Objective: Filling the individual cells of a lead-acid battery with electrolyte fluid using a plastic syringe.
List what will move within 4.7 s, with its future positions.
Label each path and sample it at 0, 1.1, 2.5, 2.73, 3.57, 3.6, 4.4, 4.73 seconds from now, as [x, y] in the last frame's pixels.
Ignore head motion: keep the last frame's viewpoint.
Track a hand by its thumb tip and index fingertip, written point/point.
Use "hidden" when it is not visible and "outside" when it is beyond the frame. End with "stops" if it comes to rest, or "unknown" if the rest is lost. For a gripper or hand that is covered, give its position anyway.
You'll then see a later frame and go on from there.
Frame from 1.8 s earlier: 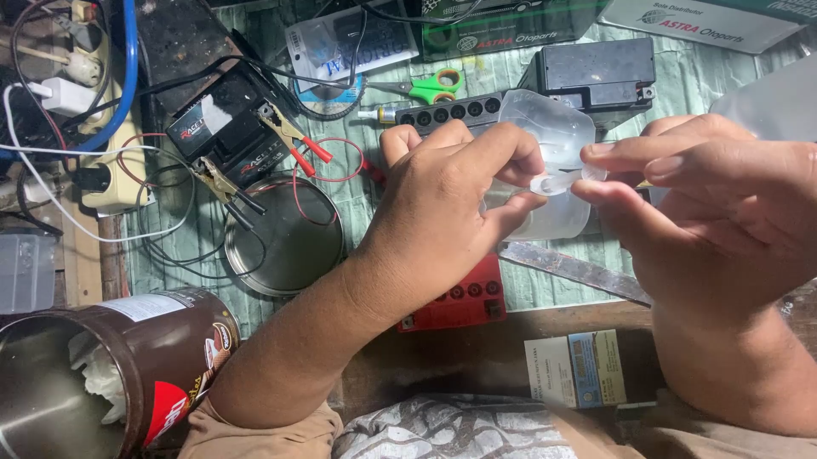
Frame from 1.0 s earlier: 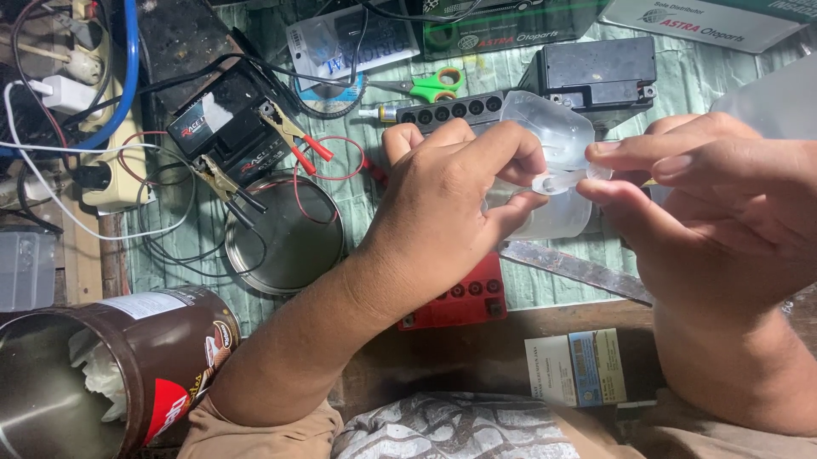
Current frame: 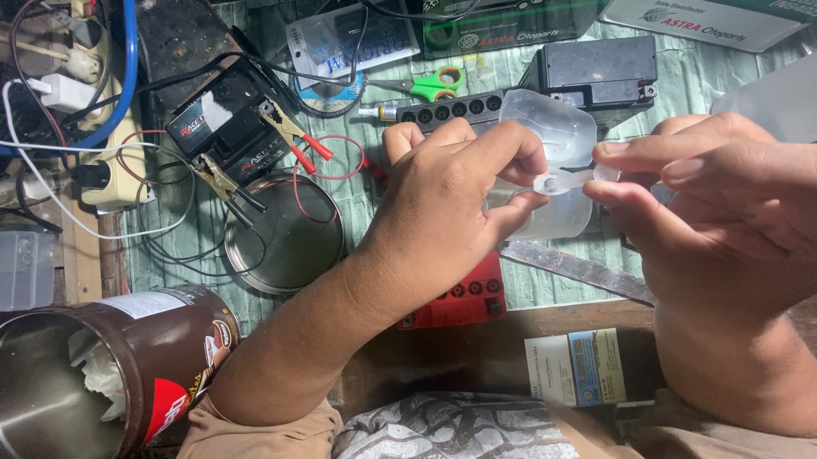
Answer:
clear plastic syringe: [560, 182] [557, 178] [510, 300] [486, 291] [458, 285] [458, 286] [460, 284] [465, 276]
left hand: [546, 200]/[530, 178] [570, 195]/[532, 187] [445, 278]/[478, 270] [418, 289]/[447, 272] [417, 279]/[438, 265] [416, 280]/[439, 264] [455, 301]/[445, 269] [451, 298]/[453, 261]
right hand: [590, 180]/[688, 178] [530, 186]/[611, 104] [519, 327]/[568, 272] [491, 315]/[518, 257] [460, 307]/[471, 267] [459, 309]/[469, 269] [457, 306]/[468, 272] [462, 299]/[475, 260]

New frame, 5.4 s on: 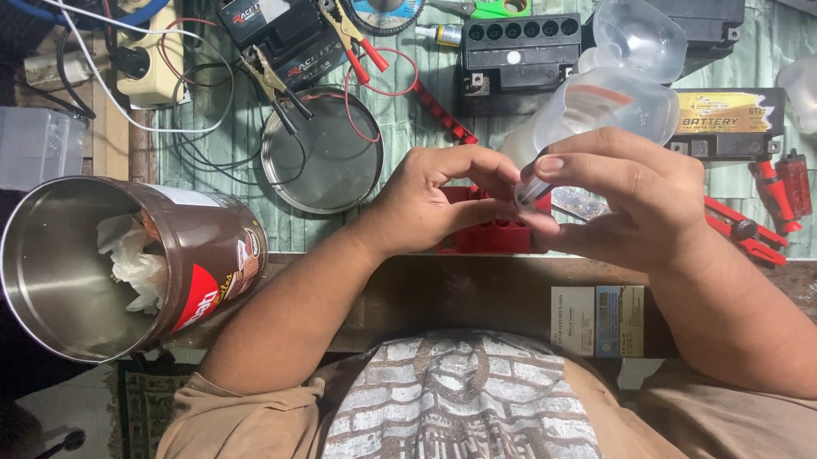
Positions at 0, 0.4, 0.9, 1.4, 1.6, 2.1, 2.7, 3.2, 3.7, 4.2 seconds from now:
right hand: [523, 219]/[547, 167] [522, 218]/[548, 166] [520, 215]/[548, 169] [520, 212]/[547, 174] [520, 211]/[547, 173] [520, 211]/[546, 173] [515, 206]/[543, 176] stops

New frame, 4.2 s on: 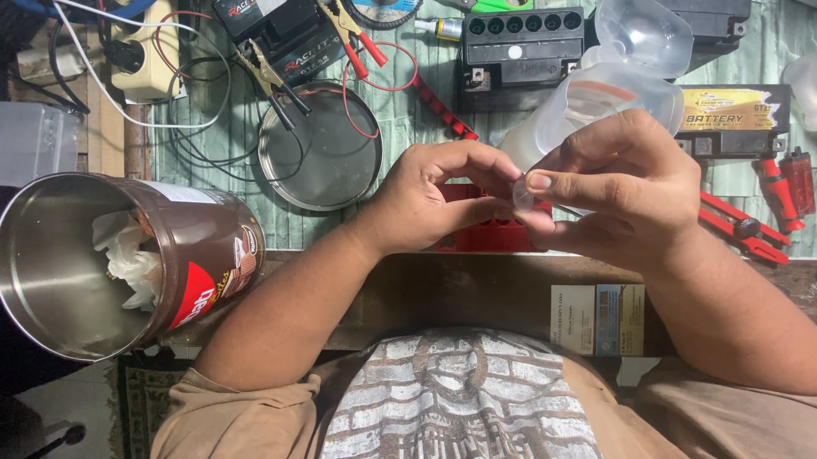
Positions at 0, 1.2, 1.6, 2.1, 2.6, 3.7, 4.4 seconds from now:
right hand: [514, 202]/[540, 176] [512, 206]/[536, 178] [514, 207]/[535, 179] [511, 211]/[532, 186] stops

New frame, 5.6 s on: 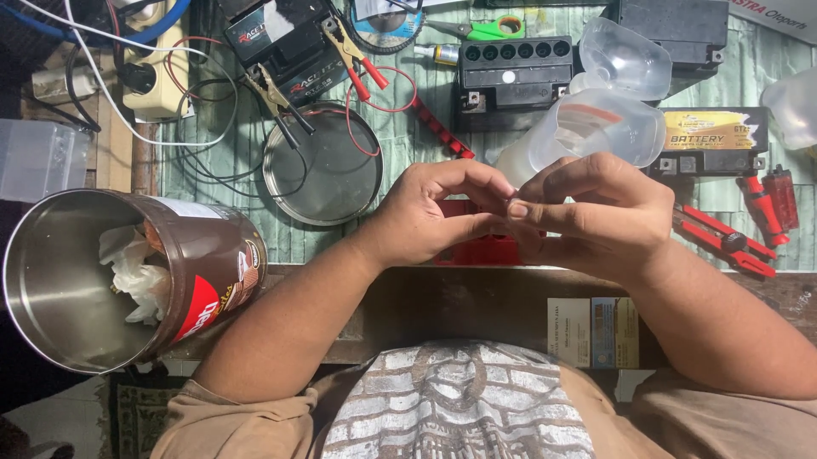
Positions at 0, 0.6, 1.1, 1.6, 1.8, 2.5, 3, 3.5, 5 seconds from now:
clear plastic syringe: [513, 215] [512, 214] [541, 221] [694, 199] [718, 140] [645, 93] [623, 92] [611, 97] [622, 92]
left hand: [506, 227]/[511, 195] [507, 227]/[512, 195] [530, 240]/[533, 197] [703, 232]/[735, 188] [734, 152]/[778, 124] [622, 120]/[644, 92] [619, 105]/[638, 82] [594, 113]/[629, 90] [610, 111]/[621, 93]
right hand: [507, 212]/[519, 209] [507, 208]/[524, 213] [544, 240]/[560, 217] [678, 203]/[787, 208] [720, 160]/[813, 146] [647, 94]/[673, 82] [634, 89]/[650, 94] [617, 95]/[635, 92] [633, 92]/[674, 92]

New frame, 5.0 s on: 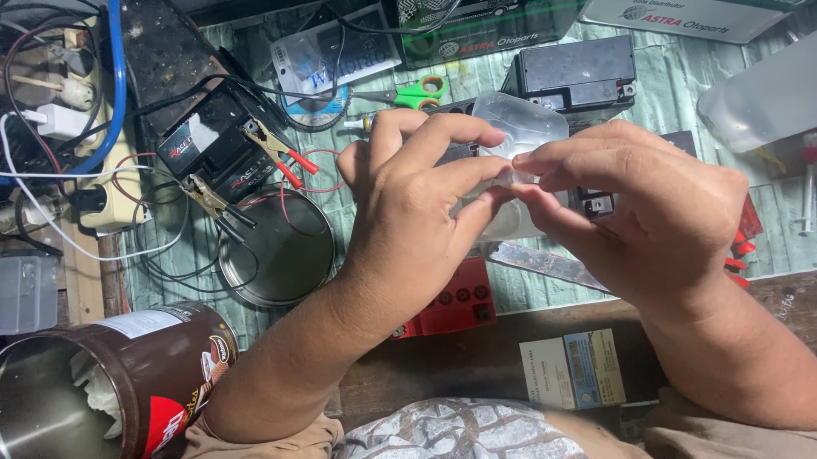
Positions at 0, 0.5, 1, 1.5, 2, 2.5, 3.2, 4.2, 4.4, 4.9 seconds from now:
right hand: [509, 183]/[545, 182] [511, 183]/[547, 178] [513, 181]/[550, 176] [515, 179]/[552, 177] [514, 182]/[560, 175] [516, 179]/[565, 167] [518, 180]/[567, 176] [520, 180]/[577, 174] [520, 182]/[581, 176] [522, 182]/[588, 178]

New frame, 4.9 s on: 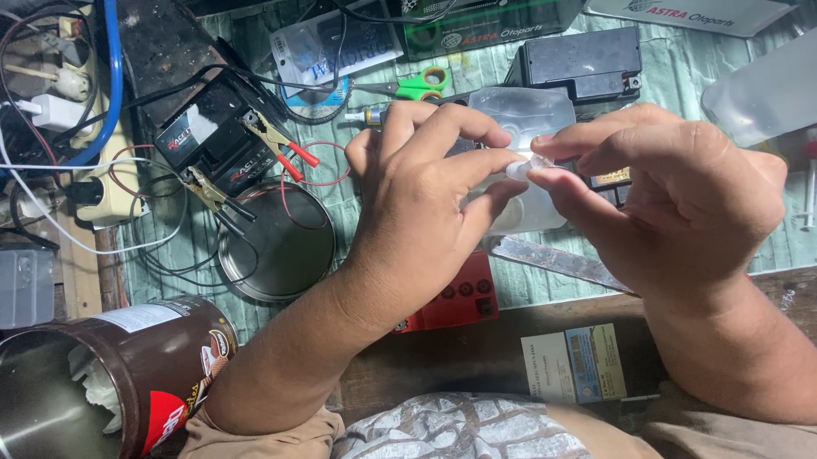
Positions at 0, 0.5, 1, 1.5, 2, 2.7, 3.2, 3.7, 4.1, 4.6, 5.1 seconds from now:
right hand: [530, 173]/[597, 169] [532, 167]/[592, 156] [517, 175]/[574, 129] [524, 170]/[593, 133] [524, 172]/[598, 133] [530, 174]/[602, 133] [531, 177]/[607, 134] [535, 170]/[613, 130] [534, 177]/[614, 129] [533, 179]/[614, 132] [533, 178]/[620, 132]

